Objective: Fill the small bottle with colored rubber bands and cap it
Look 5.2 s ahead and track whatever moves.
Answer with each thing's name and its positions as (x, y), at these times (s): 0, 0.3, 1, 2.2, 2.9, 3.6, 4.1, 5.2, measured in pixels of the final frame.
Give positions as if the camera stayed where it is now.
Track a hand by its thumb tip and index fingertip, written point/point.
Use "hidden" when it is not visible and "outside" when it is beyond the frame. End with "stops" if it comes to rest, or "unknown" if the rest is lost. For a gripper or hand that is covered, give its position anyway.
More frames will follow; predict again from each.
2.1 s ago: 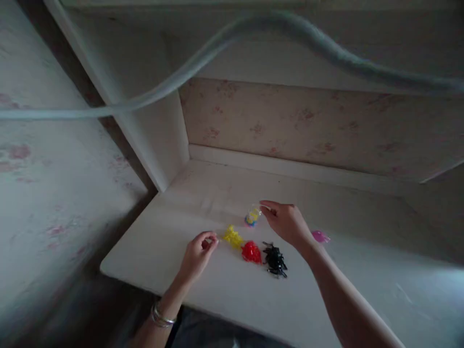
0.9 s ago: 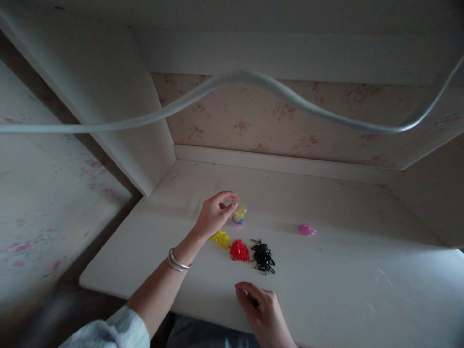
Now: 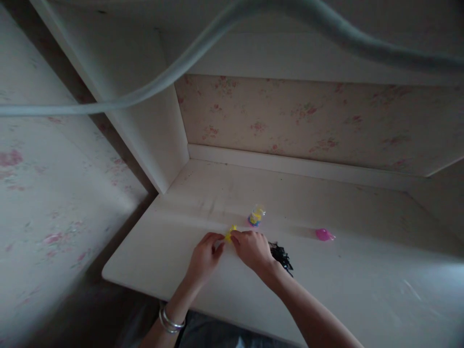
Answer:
yellow rubber band: hidden (237, 232) (259, 206) hidden hidden hidden hidden hidden
yellow rubber band: hidden hidden (224, 238) (262, 207) hidden hidden hidden hidden
left hand: (222, 243)/(225, 238) (223, 243)/(227, 239) (218, 239)/(222, 240) (254, 207)/(260, 208) (219, 231)/(222, 229) (218, 242)/(222, 239) (221, 243)/(225, 240) (227, 236)/(228, 236)
right hand: (235, 237)/(236, 241) (243, 232)/(243, 237) (264, 210)/(260, 205) (291, 269)/(283, 263) (238, 250)/(236, 248) (233, 243)/(234, 248) (241, 239)/(239, 244) (285, 220)/(277, 219)

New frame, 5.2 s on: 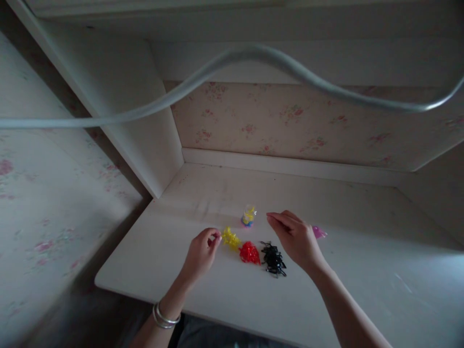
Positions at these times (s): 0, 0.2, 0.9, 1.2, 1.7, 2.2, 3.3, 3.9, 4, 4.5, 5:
yellow rubber band: (223, 235) (233, 224) hidden hidden hidden hidden hidden hidden hidden hidden hidden
yellow rubber band: hidden hidden hidden hidden hidden (229, 230) (249, 206) hidden hidden hidden hidden
yellow rubber band: hidden hidden hidden hidden hidden hidden hidden hidden hidden (229, 237) (240, 218)
left hand: (219, 237)/(220, 237) (229, 224)/(230, 222) (245, 201)/(245, 197) (227, 218)/(227, 216) (215, 239)/(216, 236) (216, 239)/(219, 240) (220, 247)/(225, 244) (226, 246)/(229, 245) (225, 244)/(228, 246) (227, 241)/(229, 238) (239, 220)/(238, 219)
right hand: (273, 218)/(266, 218) (273, 241)/(266, 241) (280, 262)/(273, 263) (259, 253)/(252, 256) (231, 235)/(232, 239) (233, 231)/(232, 235) (253, 205)/(252, 211) (261, 233)/(256, 235) (261, 243)/(255, 247) (255, 263)/(251, 273) (262, 278)/(255, 285)

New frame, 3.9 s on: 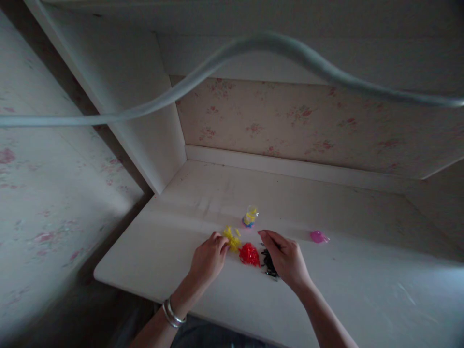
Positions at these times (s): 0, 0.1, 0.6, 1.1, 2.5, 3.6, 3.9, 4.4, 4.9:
yellow rubber band: hidden hidden (230, 237) (242, 219) hidden hidden hidden hidden hidden
left hand: (226, 246)/(229, 245) (225, 244)/(228, 246) (227, 241)/(230, 238) (242, 222)/(240, 220) (232, 253)/(235, 252) (225, 251)/(229, 251) (224, 252)/(228, 252) (224, 253)/(228, 253) (229, 237)/(231, 238)
right hand: (263, 236)/(257, 238) (262, 246)/(256, 249) (255, 266)/(251, 275) (261, 282)/(255, 287) (249, 236)/(249, 242) (265, 210)/(260, 212) (261, 207)/(258, 209) (258, 208)/(253, 211) (282, 250)/(276, 246)

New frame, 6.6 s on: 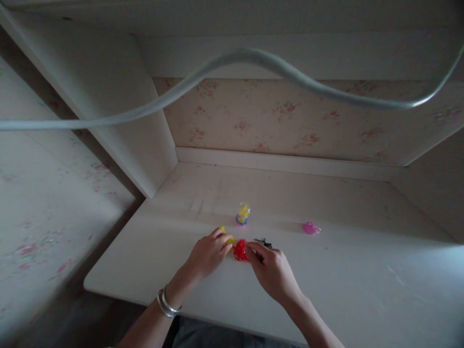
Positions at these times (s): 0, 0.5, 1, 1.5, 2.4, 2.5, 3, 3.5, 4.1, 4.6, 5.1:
yellow rubber band: hidden hidden hidden (237, 229) (249, 239) (249, 239) (249, 239) hidden hidden (249, 218) (245, 204)
yellow rubber band: hidden hidden hidden hidden (214, 246) (214, 245) (233, 216) (246, 207) hidden hidden hidden
left hand: (229, 244)/(234, 239) (228, 254)/(230, 252) (216, 248)/(217, 248) (211, 244)/(215, 244) (209, 245)/(213, 247) (209, 245)/(213, 247) (230, 216)/(232, 217) (243, 205)/(246, 205) (231, 203)/(234, 200) (219, 239)/(224, 239) (222, 249)/(225, 246)
right hand: (250, 247)/(244, 252) (238, 242)/(237, 242) (235, 236)/(235, 241) (239, 229)/(237, 231) (251, 203)/(250, 201) (255, 206)/(254, 204) (256, 241)/(252, 242) (253, 237)/(250, 239) (254, 239)/(247, 239) (252, 219)/(250, 220) (249, 202)/(249, 200)

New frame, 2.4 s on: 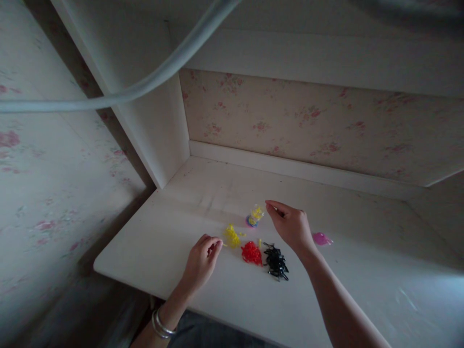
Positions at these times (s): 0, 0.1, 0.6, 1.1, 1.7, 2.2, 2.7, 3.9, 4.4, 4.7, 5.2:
yellow rubber band: (260, 242) (260, 242) (260, 242) hidden hidden (263, 220) (263, 206) hidden hidden hidden hidden
yellow rubber band: (225, 245) (225, 244) (251, 217) (264, 209) hidden hidden hidden hidden hidden hidden hidden
yellow rubber band: hidden hidden hidden hidden hidden hidden hidden (246, 219) (263, 207) hidden hidden
left hand: (221, 243)/(224, 245) (221, 242)/(223, 244) (249, 217)/(249, 218) (261, 207)/(264, 207) (249, 204)/(251, 201) (231, 237)/(234, 238) (232, 248)/(235, 246) (246, 219)/(245, 220) (261, 206)/(263, 207) (250, 210)/(251, 209) (230, 243)/(232, 244)
right hand: (269, 206)/(267, 204) (273, 209)/(270, 208) (268, 244)/(262, 245) (264, 240)/(260, 242) (264, 242)/(257, 241) (267, 222)/(264, 223) (268, 204)/(265, 202) (316, 273)/(314, 266) (312, 277)/(307, 270) (306, 275)/(300, 269) (252, 238)/(250, 243)

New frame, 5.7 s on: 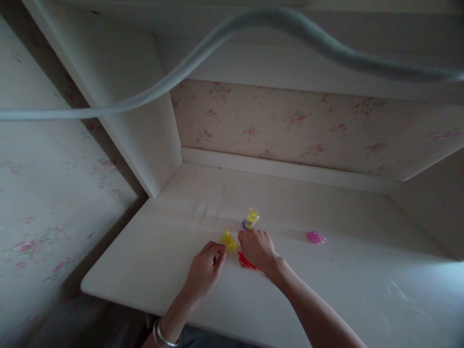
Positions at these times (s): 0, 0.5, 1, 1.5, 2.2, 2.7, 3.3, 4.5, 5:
yellow rubber band: (247, 227) (256, 212) hidden hidden hidden hidden hidden hidden hidden
yellow rubber band: hidden hidden hidden hidden (225, 247) (224, 254) (234, 244) hidden hidden
left hand: (224, 252)/(228, 254) (222, 254)/(227, 253) (224, 253)/(225, 248) (223, 251)/(226, 255) (224, 246)/(225, 249) (220, 255)/(222, 258) (231, 244)/(232, 246) (239, 219)/(241, 219) (226, 253)/(227, 253)
right hand: (246, 242)/(244, 243) (261, 211)/(258, 214) (266, 214)/(265, 217) (282, 269)/(276, 265) (285, 277)/(278, 274) (283, 277)/(276, 275) (285, 277)/(278, 277) (285, 278)/(277, 278) (245, 251)/(244, 253)

